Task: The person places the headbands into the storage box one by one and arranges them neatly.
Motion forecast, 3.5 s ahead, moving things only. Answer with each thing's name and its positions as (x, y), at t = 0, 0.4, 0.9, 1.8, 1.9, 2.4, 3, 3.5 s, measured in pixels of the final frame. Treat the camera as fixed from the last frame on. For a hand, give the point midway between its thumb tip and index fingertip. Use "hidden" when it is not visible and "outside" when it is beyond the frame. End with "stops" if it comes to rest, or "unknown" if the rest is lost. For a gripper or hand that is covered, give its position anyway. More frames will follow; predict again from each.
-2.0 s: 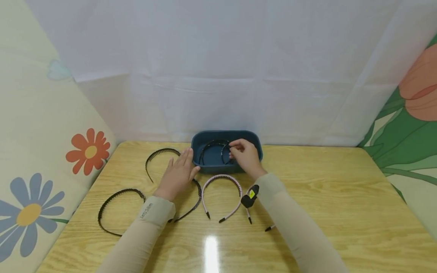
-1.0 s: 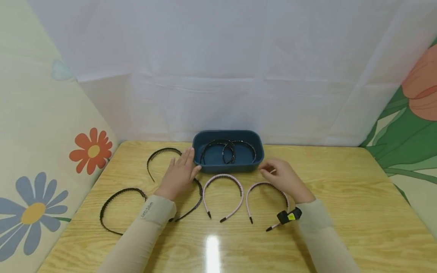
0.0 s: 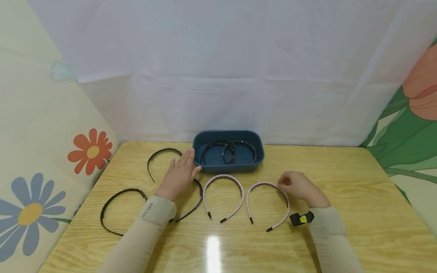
pink toothed headband: (268, 203) (268, 203) (271, 203) (270, 198) (271, 196) (270, 189) (267, 176) (263, 166)
right hand: (263, 185) (265, 191) (266, 190) (265, 182) (266, 180) (267, 173) (265, 163) (262, 153)

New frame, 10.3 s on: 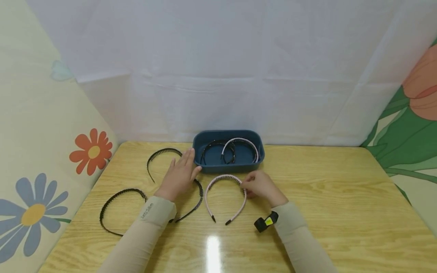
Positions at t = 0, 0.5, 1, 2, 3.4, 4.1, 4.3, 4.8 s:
pink toothed headband: (226, 197) (226, 196) (224, 195) (231, 174) (227, 143) (220, 142) (219, 144) (218, 146)
right hand: (227, 185) (227, 183) (227, 182) (236, 166) (231, 144) (224, 145) (223, 145) (221, 147)

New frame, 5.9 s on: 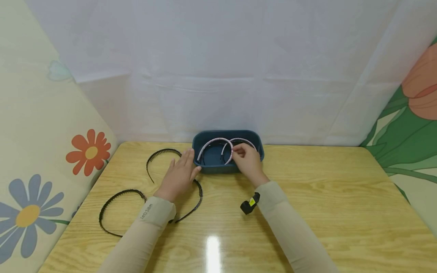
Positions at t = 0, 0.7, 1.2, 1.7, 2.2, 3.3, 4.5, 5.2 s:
thin dark headband: (187, 199) (187, 199) (187, 199) (187, 199) (189, 198) (197, 198) (203, 199) (210, 200)
right hand: (219, 150) (210, 172) (195, 191) (190, 196) (191, 196) (202, 199) (210, 191) (214, 189)

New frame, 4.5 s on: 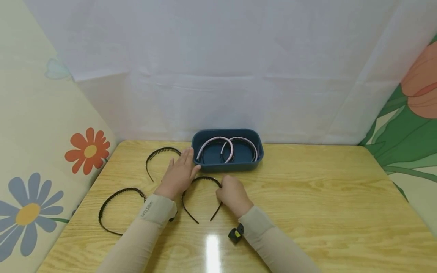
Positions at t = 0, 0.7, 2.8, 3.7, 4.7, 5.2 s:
thin dark headband: (203, 197) (209, 198) (230, 157) (235, 140) (238, 145) (238, 147)
right hand: (210, 190) (214, 187) (237, 154) (238, 147) (238, 147) (246, 148)

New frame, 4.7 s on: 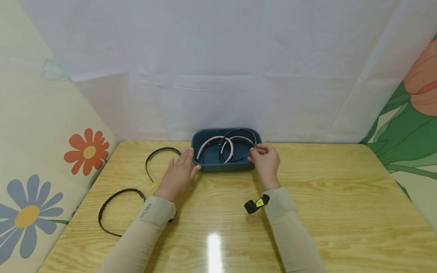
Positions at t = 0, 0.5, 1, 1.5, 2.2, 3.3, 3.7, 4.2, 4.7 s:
black toothed headband: (122, 211) (122, 211) (122, 211) (122, 211) (122, 211) (124, 214) (127, 216) (133, 211) (148, 206)
right hand: (239, 147) (246, 147) (248, 146) (242, 151) stops

